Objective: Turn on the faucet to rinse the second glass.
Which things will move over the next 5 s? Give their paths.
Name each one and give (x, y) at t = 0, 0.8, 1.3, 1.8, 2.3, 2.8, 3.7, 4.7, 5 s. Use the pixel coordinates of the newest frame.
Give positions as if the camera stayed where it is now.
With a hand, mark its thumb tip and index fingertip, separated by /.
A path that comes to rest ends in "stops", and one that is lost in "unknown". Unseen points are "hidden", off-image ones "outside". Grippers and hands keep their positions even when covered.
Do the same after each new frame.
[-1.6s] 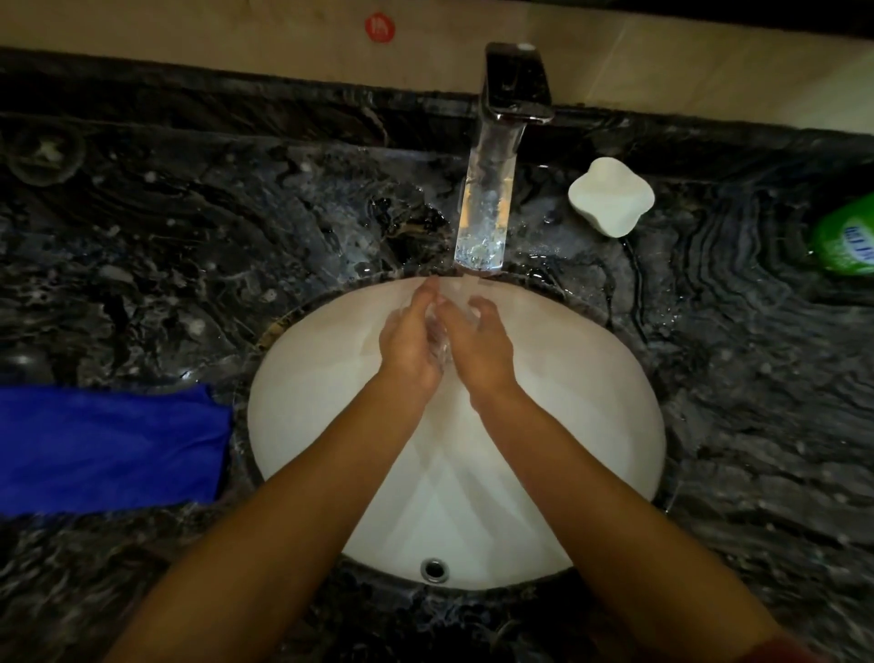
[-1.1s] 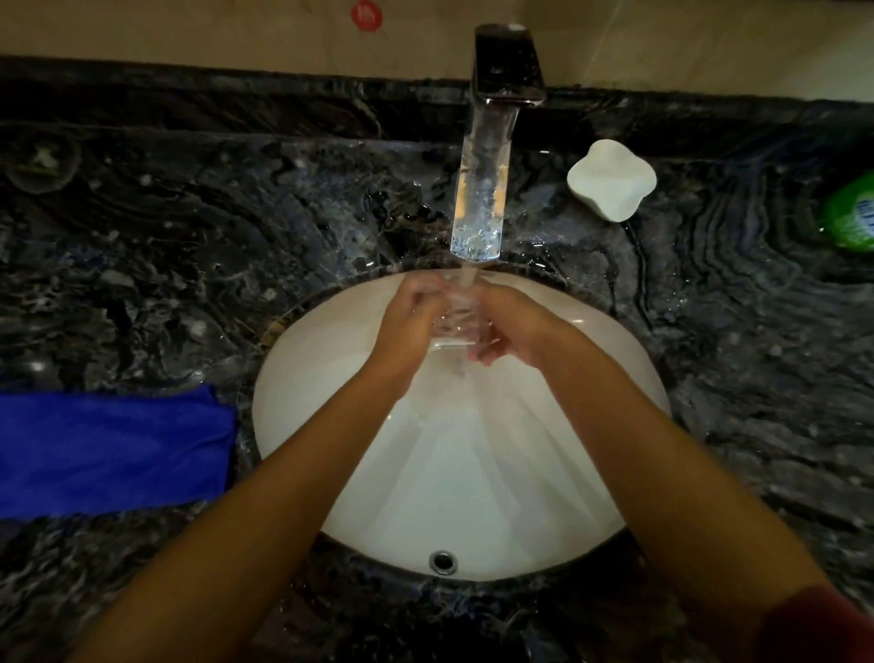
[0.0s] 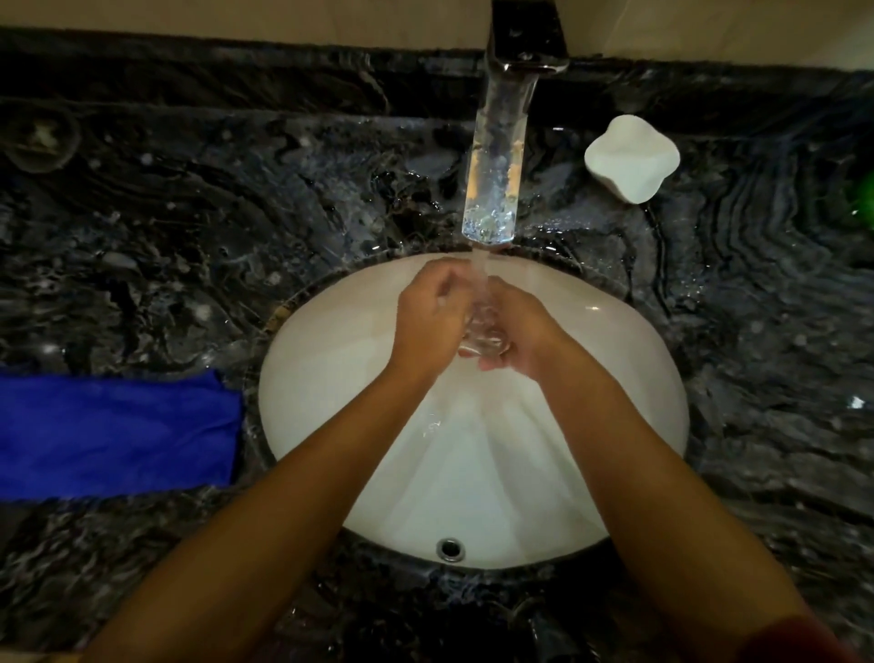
clear faceted drinking glass: (482, 325) (445, 317) (453, 316) (468, 319) (451, 315) (466, 319) (467, 303) (485, 305) (486, 292)
left hand: (471, 278)/(481, 276) (457, 276)/(479, 292) (437, 293)/(469, 296) (485, 283)/(501, 314) (462, 283)/(488, 293) (486, 279)/(468, 283) (445, 241)/(476, 260) (454, 255)/(472, 247) (463, 242)/(471, 230)
right hand: (474, 276)/(456, 301) (459, 292)/(451, 287) (459, 284)/(481, 266) (490, 257)/(478, 273) (452, 318)/(451, 284) (488, 260)/(444, 287) (466, 269)/(478, 265) (508, 272)/(481, 279) (501, 249)/(476, 278)

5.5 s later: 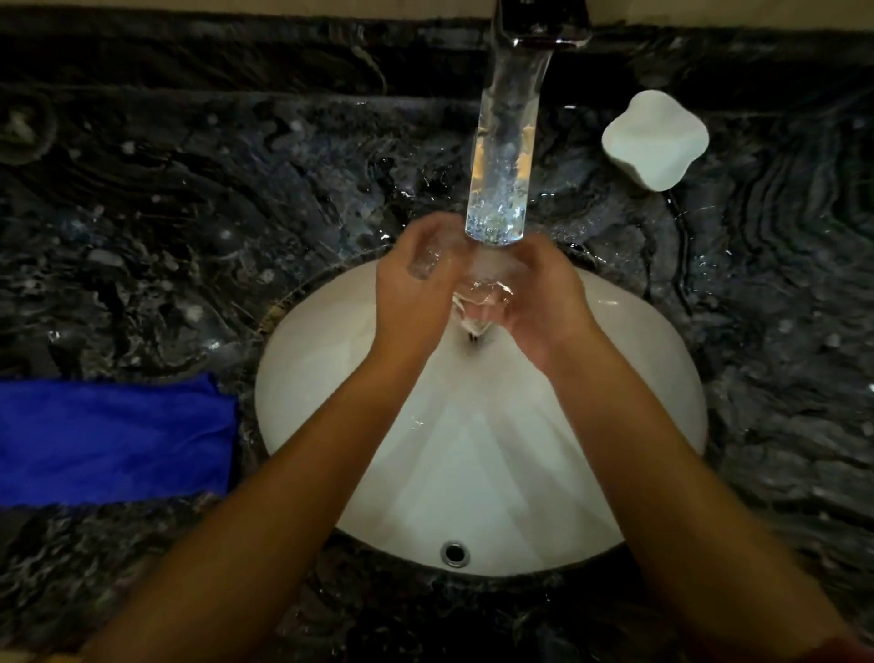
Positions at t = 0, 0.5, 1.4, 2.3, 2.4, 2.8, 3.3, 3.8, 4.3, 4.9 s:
clear faceted drinking glass: (483, 291) (479, 294) (479, 301) (472, 326) (473, 327) (475, 294) (471, 284) (468, 292) stops
left hand: (466, 239)/(463, 217) (454, 260)/(467, 267) (521, 272)/(483, 265) (478, 240)/(520, 285) (477, 242)/(519, 289) (464, 223)/(516, 250) (441, 232)/(482, 257) (447, 247)/(459, 251) (506, 314)/(469, 237) (515, 295)/(473, 241)
right hand: (500, 234)/(465, 245) (496, 288)/(498, 280) (480, 291)/(455, 322) (465, 281)/(456, 304) (470, 279)/(462, 300) (505, 230)/(499, 228) (472, 264)/(476, 238) (485, 268)/(484, 258) (483, 263)/(442, 297) (523, 262)/(481, 292)

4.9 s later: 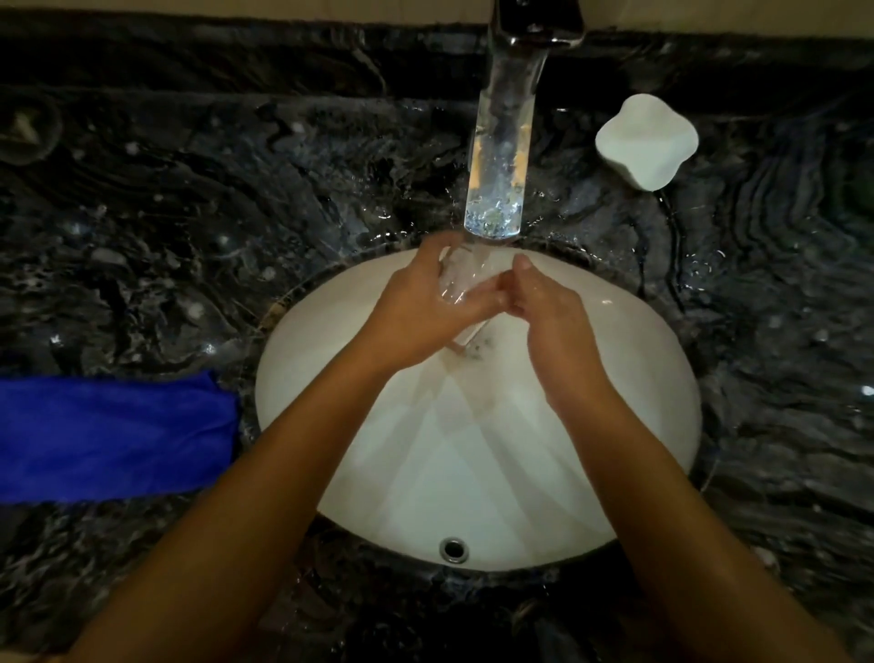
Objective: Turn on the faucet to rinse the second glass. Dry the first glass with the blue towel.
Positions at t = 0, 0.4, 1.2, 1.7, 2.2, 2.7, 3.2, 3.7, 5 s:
clear faceted drinking glass: (471, 290) (463, 310) (345, 419) (275, 616) outside (276, 659) (275, 647) (279, 647) hidden
blue towel: (109, 437) (109, 437) (109, 437) (109, 437) (109, 437) (109, 437) (109, 437) (76, 435) hidden
chrome faucet lever: (538, 20) (538, 20) (520, 26) (524, 25) (528, 23) (528, 22) (534, 29) stops
left hand: (511, 289)/(470, 239) (479, 261)/(497, 284) (363, 381)/(359, 365) (344, 631)/(244, 567) outside/(239, 635) outside/(239, 601) outside/(249, 600) outside/(256, 598) unknown
right hand: (519, 257)/(478, 287) (548, 228)/(535, 208) (493, 219)/(518, 78) (485, 234)/(516, 83) (481, 237)/(518, 85) (484, 235)/(520, 83) (356, 281)/(345, 139) (179, 442)/(169, 397) unknown

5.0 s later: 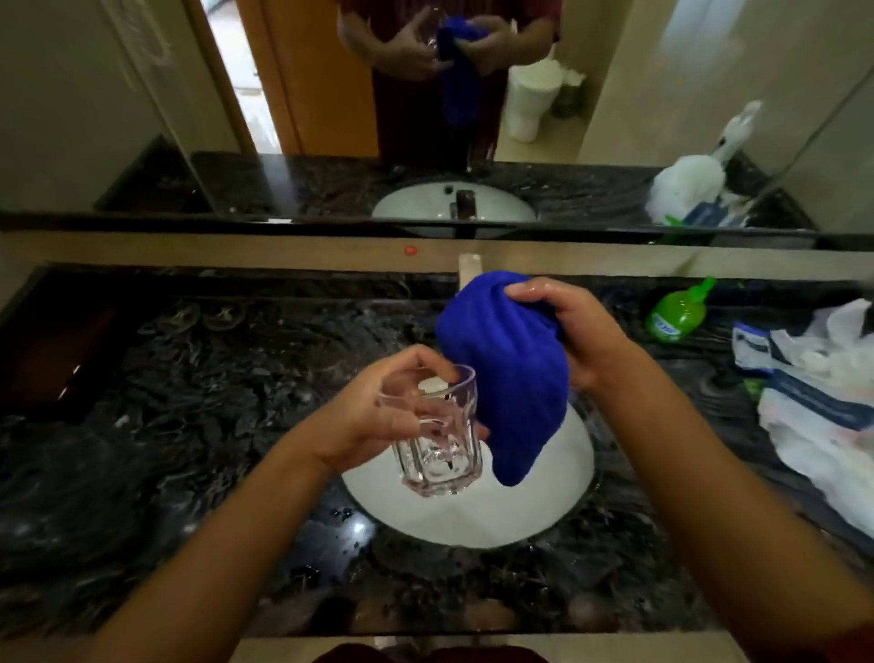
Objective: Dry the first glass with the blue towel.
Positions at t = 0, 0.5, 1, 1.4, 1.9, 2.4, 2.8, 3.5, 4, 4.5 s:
clear faceted drinking glass: (433, 429) (542, 412) (566, 395) (505, 430) (421, 405) (440, 385) (437, 382) (431, 376) (444, 385) (462, 421)
blue towel: (508, 362) (562, 397) (582, 420) (630, 385) (427, 344) (456, 367) (436, 338) (459, 387) (465, 405) (503, 394)
left hand: (451, 422)/(455, 383) (550, 366)/(557, 348) (566, 370)/(577, 370) (467, 388)/(521, 404) (404, 312)/(448, 331) (419, 317)/(439, 324) (420, 328)/(435, 322) (413, 311)/(431, 330) (419, 319)/(429, 329) (469, 341)/(468, 408)
right hand: (508, 296)/(497, 298) (576, 356)/(572, 360) (579, 401)/(558, 393) (623, 347)/(615, 344) (440, 394)/(426, 350) (468, 312)/(443, 297) (425, 353)/(422, 304) (466, 338)/(453, 312) (484, 344)/(455, 335) (483, 346)/(471, 339)

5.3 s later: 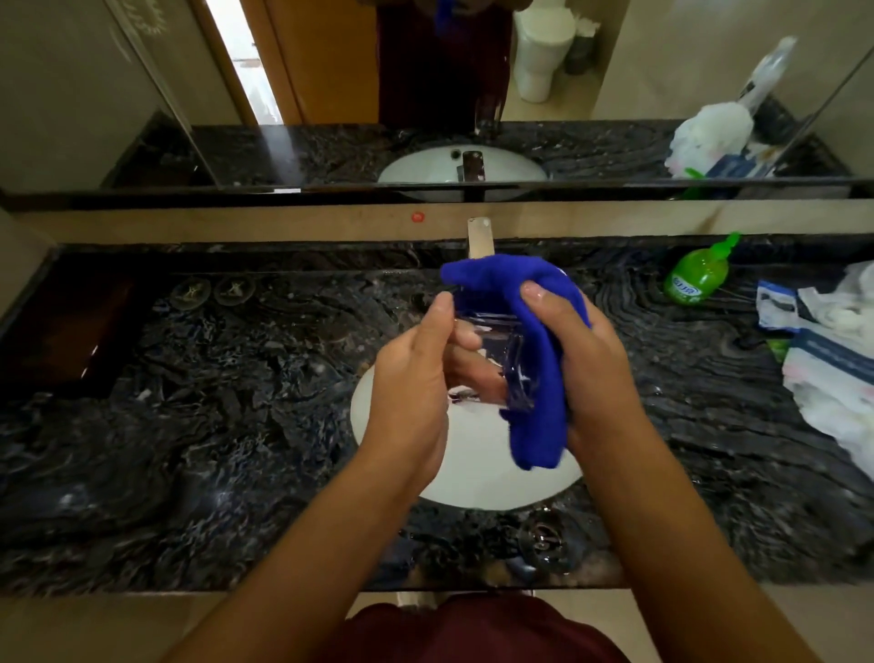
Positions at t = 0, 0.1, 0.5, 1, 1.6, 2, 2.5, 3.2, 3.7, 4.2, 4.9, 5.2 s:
clear faceted drinking glass: (486, 360) (490, 361) (458, 345) (461, 348) (463, 352) (480, 325) (504, 328) (461, 361) (480, 363) (482, 338) (520, 322) (516, 297)
blue towel: (538, 342) (541, 344) (505, 353) (453, 336) (522, 339) (514, 374) (557, 316) (497, 348) (531, 377) (550, 387) (511, 397) (528, 365)
left hand: (444, 301)/(470, 345) (447, 302)/(474, 337) (420, 310)/(459, 337) (403, 270)/(485, 307) (393, 277)/(469, 294) (427, 291)/(482, 313) (463, 293)/(505, 302) (451, 306)/(499, 332) (462, 310)/(497, 349) (446, 281)/(493, 343) (477, 267)/(466, 269) (521, 335)/(481, 283)
right hand: (527, 292)/(507, 280) (522, 288)/(484, 287) (506, 316)/(514, 289) (441, 344)/(446, 298) (508, 269)/(444, 286) (527, 313)/(489, 288) (604, 260)/(510, 254) (479, 319)/(464, 277) (537, 288)/(488, 316) (557, 348)/(557, 322) (558, 317)/(521, 315) (533, 320)/(540, 297)

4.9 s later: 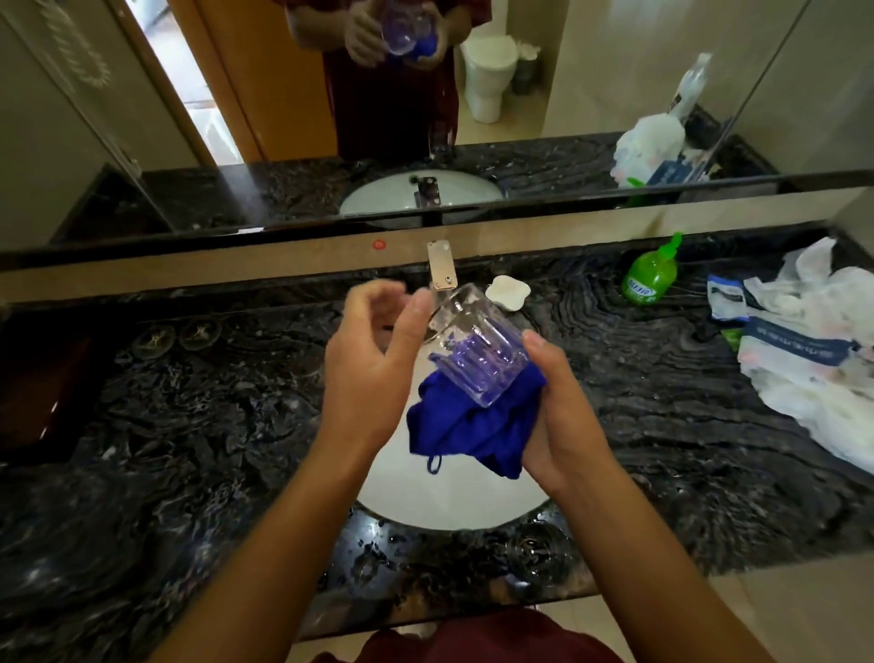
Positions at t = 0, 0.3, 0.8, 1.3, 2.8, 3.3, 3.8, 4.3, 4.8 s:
clear faceted drinking glass: (477, 343) (469, 320) (423, 326) (393, 366) (405, 396) (412, 409) (416, 404) (402, 368) (423, 419)
blue towel: (475, 417) (488, 384) (483, 378) (506, 324) (446, 401) (418, 408) (448, 412) (462, 365) (440, 423)
left hand: (426, 297)/(419, 298) (474, 357)/(434, 309) (443, 368)/(389, 305) (346, 337)/(395, 337) (395, 352)/(410, 374) (406, 353)/(421, 385) (400, 355)/(425, 360) (375, 330)/(399, 331) (414, 358)/(427, 372)
right hand: (510, 335)/(479, 336) (486, 341)/(494, 317) (458, 383)/(476, 323) (492, 310)/(527, 275) (477, 443)/(427, 375) (417, 437)/(410, 399) (444, 374)/(421, 380) (458, 387)/(439, 362) (433, 488)/(423, 437)

